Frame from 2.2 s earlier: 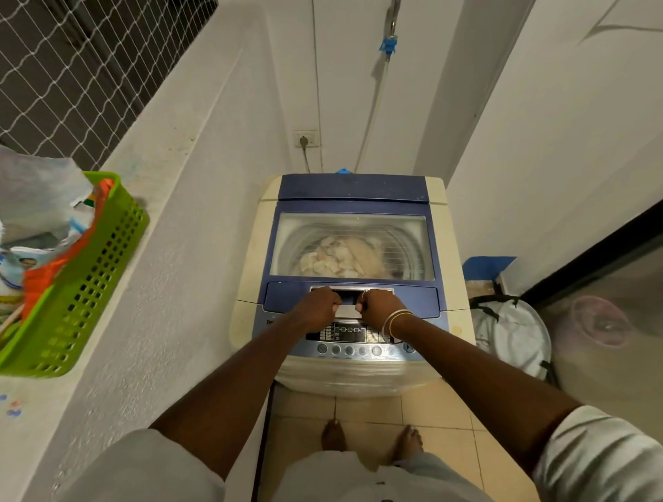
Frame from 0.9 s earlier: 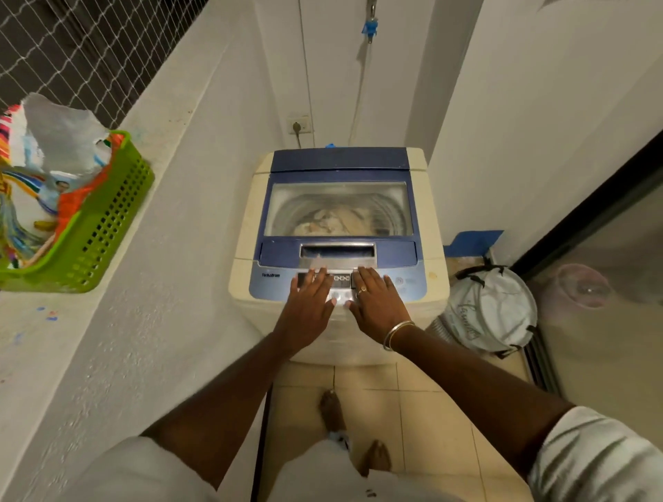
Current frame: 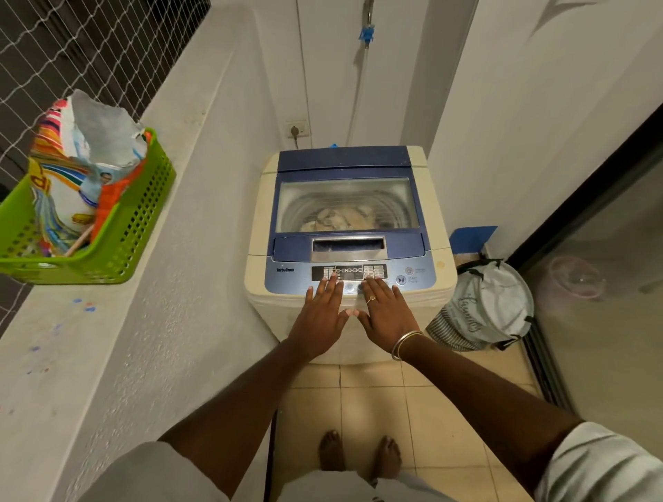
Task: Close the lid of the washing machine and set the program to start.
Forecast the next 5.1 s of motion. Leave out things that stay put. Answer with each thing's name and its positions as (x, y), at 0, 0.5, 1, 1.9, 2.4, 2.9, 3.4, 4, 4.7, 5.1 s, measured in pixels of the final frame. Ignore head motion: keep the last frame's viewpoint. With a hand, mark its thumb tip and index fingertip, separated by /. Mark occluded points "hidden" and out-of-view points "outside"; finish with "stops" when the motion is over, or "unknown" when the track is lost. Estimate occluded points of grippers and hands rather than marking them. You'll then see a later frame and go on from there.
left hand: (350, 308)/(339, 282) (347, 310)/(338, 282) (351, 310)/(340, 282) (350, 319)/(338, 287) (346, 320)/(333, 289) (343, 320)/(331, 288) (338, 317)/(327, 286) (337, 321)/(325, 290) (335, 326)/(323, 294) (334, 326)/(323, 294)
right hand: (356, 308)/(365, 283) (379, 302)/(390, 277) (394, 304)/(405, 274) (392, 299)/(399, 271) (354, 319)/(370, 285) (351, 320)/(369, 285) (353, 318)/(369, 284) (353, 319)/(368, 286) (352, 324)/(366, 290) (353, 324)/(366, 290)

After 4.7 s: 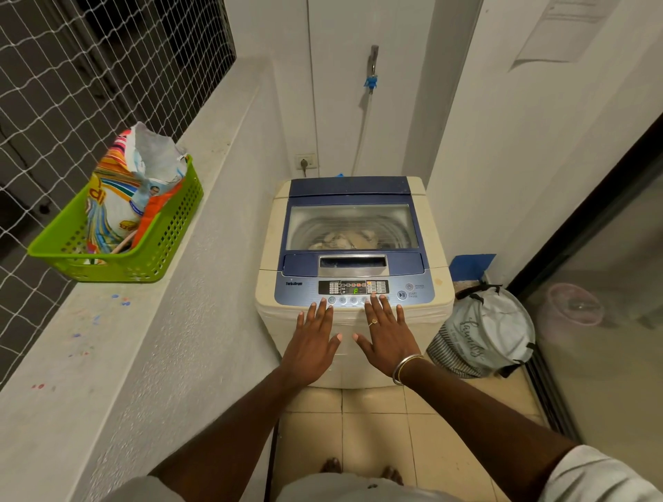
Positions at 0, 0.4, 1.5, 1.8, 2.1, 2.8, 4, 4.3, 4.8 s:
left hand: (340, 332)/(330, 303) (340, 332)/(329, 302) (337, 328)/(327, 299) (331, 328)/(321, 300) (324, 328)/(313, 301) (324, 325)/(315, 298) (341, 330)/(331, 301) (345, 336)/(335, 308) (347, 338)/(337, 309)
right hand: (355, 331)/(369, 301) (357, 331)/(369, 300) (353, 332)/(363, 303) (342, 338)/(350, 309) (332, 337)/(340, 303) (345, 314)/(345, 305) (354, 331)/(368, 299) (356, 339)/(370, 307) (357, 342)/(370, 310)

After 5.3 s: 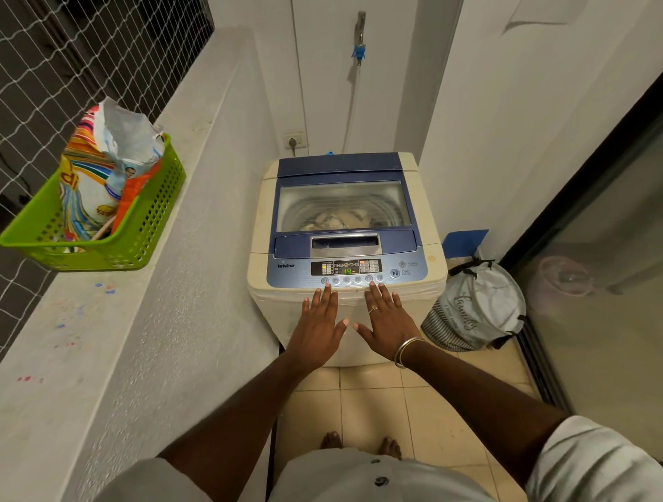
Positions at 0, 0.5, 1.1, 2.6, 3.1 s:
left hand: (347, 318)/(333, 289) (346, 317)/(333, 287) (348, 315)/(335, 286) (361, 299)/(352, 270) (365, 298)/(356, 273)
right hand: (355, 321)/(368, 288) (356, 319)/(367, 287) (352, 321)/(361, 290) (377, 297)/(389, 272) (382, 295)/(392, 272)

